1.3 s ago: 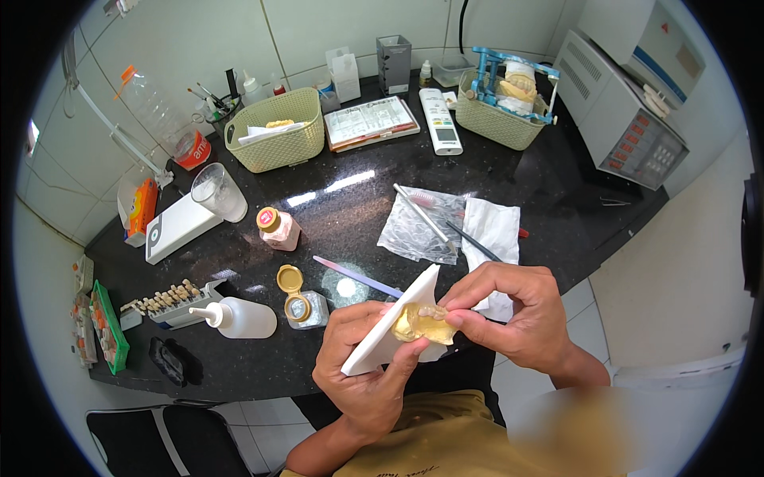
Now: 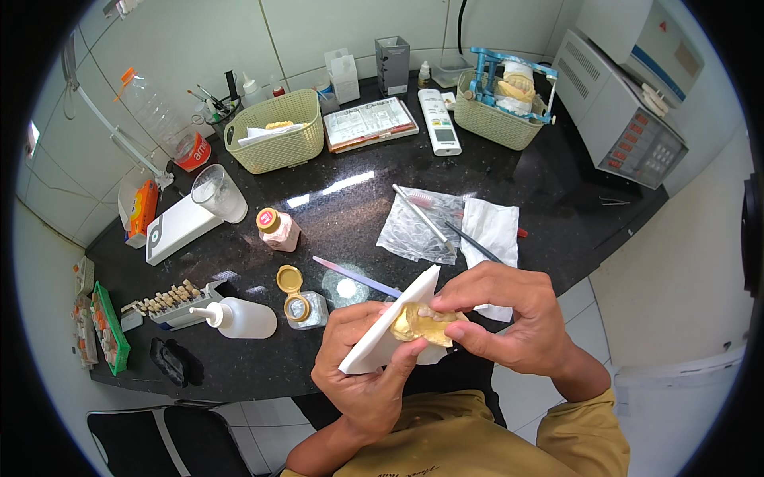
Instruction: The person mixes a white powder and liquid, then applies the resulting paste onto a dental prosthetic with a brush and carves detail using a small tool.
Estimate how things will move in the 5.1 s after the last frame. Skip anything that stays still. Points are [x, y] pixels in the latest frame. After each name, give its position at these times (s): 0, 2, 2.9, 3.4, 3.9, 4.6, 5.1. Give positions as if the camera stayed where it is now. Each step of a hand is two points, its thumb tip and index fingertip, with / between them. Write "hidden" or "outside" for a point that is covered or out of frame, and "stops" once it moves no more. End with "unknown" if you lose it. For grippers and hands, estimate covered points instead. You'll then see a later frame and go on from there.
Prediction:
right hand: [449, 330]/[440, 304] [451, 316]/[449, 295] [455, 311]/[451, 300] [454, 314]/[454, 303] [452, 320]/[454, 314] stops

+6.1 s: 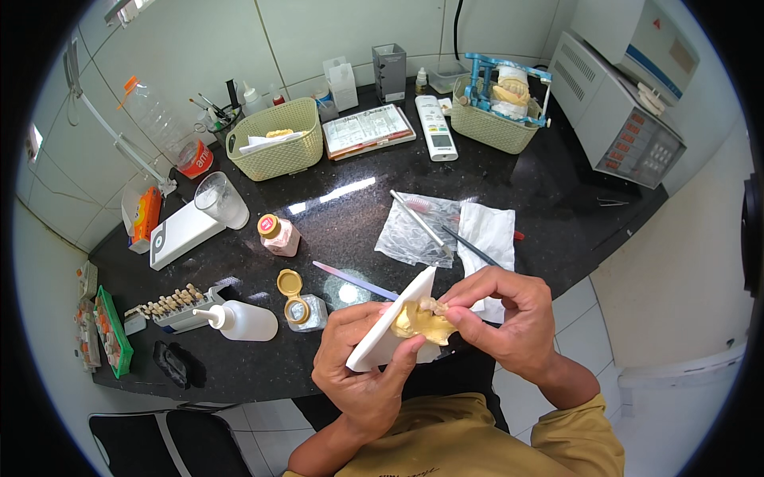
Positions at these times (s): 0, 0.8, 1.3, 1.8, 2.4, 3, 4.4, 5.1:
yellow plaster dental model: [423, 323] [403, 264] [396, 269] stops
folded square white paper napkin: [383, 329] [388, 263] [369, 270] stops
small dental bridge prosthetic: [433, 306] [472, 282] [468, 279] [436, 293] [430, 291] [411, 292] [330, 373] [327, 375]
thin black brush: [477, 252] [477, 252] [477, 252] [477, 252] [477, 252] [484, 257] [219, 149] [538, 292]
left hand: [424, 338]/[391, 317] [396, 274]/[379, 246] [416, 290]/[386, 254] [439, 314]/[422, 293] [430, 311]/[423, 293] [408, 309]/[408, 305] [325, 387]/[318, 384] [330, 386]/[321, 383]
right hand: [451, 314]/[455, 309] [489, 287]/[486, 281] [479, 280]/[472, 271] [443, 293]/[439, 295] [438, 290]/[431, 299] [501, 273]/[503, 266] [216, 173]/[229, 161] [520, 285]/[519, 278]

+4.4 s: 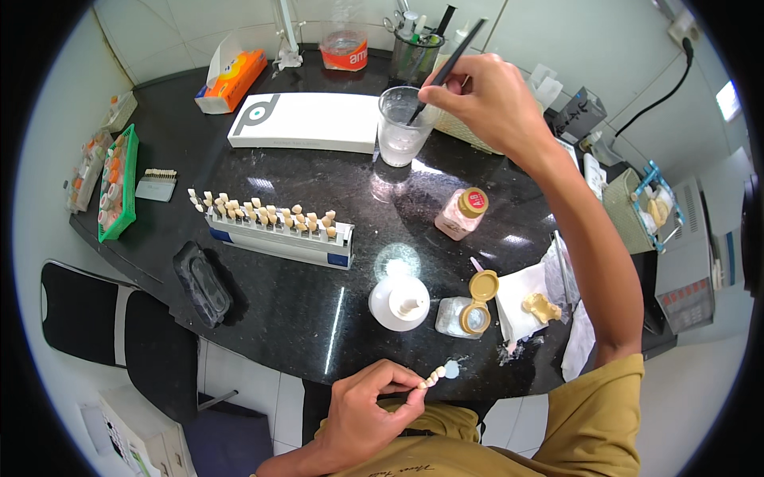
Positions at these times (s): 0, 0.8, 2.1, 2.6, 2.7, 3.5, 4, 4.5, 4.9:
small dental bridge prosthetic: [433, 377] [430, 378] [491, 375] [493, 374] [493, 374] [499, 370] stops
thin black brush: [446, 69] [602, 369] [559, 375] [558, 375] [558, 375] [533, 400] stops
left hand: [419, 389]/[414, 385] [428, 391]/[422, 385] [483, 387]/[474, 386] [486, 387]/[476, 386] [486, 387]/[476, 386] [491, 389]/[482, 386] stops
right hand: [429, 92]/[444, 90] [596, 359]/[598, 354] [529, 377]/[538, 367] [526, 379]/[536, 366] [527, 384]/[538, 368] [513, 413]/[533, 403] stops

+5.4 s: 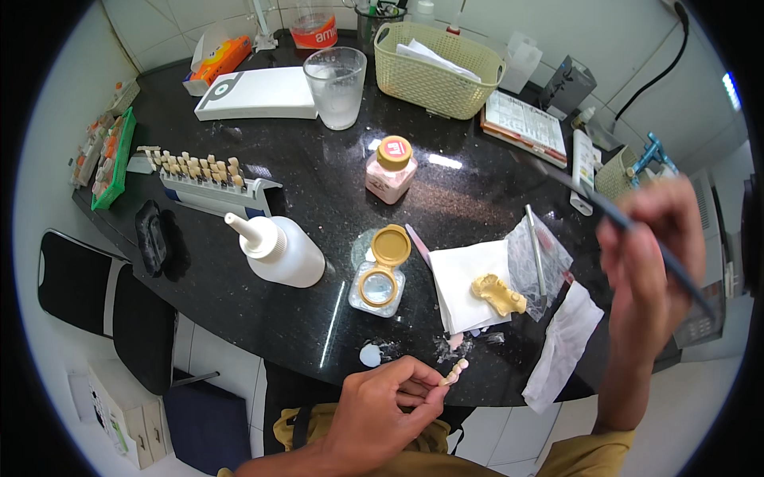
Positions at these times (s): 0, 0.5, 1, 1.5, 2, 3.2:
small dental bridge prosthetic: [455, 372] [462, 376] [445, 371] [435, 373] stops
thin black brush: [628, 227] [349, 40] [615, 324] [587, 375] [510, 404] [509, 403]
left hand: [442, 391]/[434, 384] [448, 396]/[438, 388] [429, 387]/[424, 384] [424, 389]/[415, 386] stops
right hand: [652, 230]/[631, 204] [342, 63]/[363, 54] [603, 308]/[605, 299] [574, 379]/[581, 365] [481, 395]/[499, 386] [481, 398]/[497, 384]

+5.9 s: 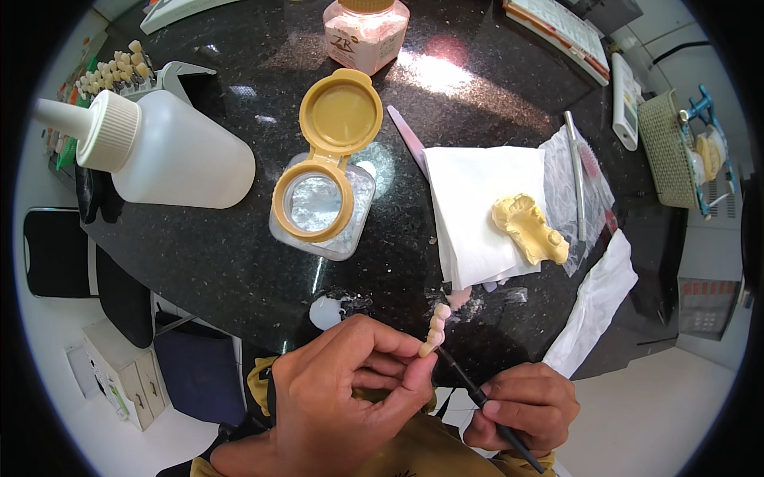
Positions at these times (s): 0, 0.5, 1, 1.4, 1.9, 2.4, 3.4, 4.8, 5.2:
small dental bridge prosthetic: [436, 329] [436, 329] [432, 328] [409, 384] [377, 373] stops
thin black brush: [488, 407] [489, 406] [550, 389] [532, 378] [525, 379] [525, 380] [498, 428] [491, 428] [491, 428]
left hand: [418, 358]/[402, 355] [419, 357]/[405, 354] [413, 356]/[399, 350] [399, 406]/[391, 392] [370, 371]/[362, 358] [373, 369]/[362, 359] [357, 365]/[358, 360] stops
right hand: [466, 408]/[490, 405] [471, 409]/[493, 404] [523, 390]/[540, 374] [498, 355]/[520, 341] [495, 355]/[516, 347] [489, 360]/[513, 346] [464, 436]/[491, 420] [458, 433]/[481, 419] [458, 434]/[481, 418]

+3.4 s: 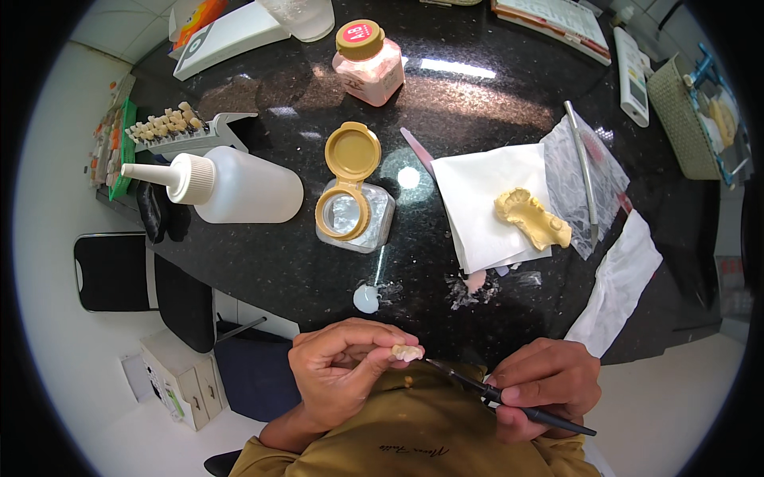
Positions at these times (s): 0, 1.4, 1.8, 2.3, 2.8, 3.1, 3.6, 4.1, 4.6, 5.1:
small dental bridge prosthetic: [407, 353] [406, 354] [407, 354] [409, 348] [389, 353] [387, 358] [388, 358] [398, 349] stops
thin black brush: [511, 402] [504, 401] [503, 400] [541, 371] [532, 367] [535, 366] [533, 372] [481, 403] [474, 407] [476, 406]
left hand: [394, 345]/[395, 340] [397, 345]/[393, 341] [397, 345]/[393, 341] [400, 347]/[392, 342] [400, 345]/[378, 340] [400, 345]/[374, 343] [402, 344]/[371, 344] [414, 343]/[379, 339] [423, 349]/[381, 342] [426, 349]/[382, 343]
right hand: [481, 408]/[502, 392] [476, 405]/[493, 390] [475, 405]/[492, 389] [507, 370]/[534, 352] [498, 343]/[522, 328] [504, 344]/[528, 334] [498, 347]/[523, 333] [453, 410]/[478, 389] [435, 407]/[472, 388] [437, 406]/[473, 389]

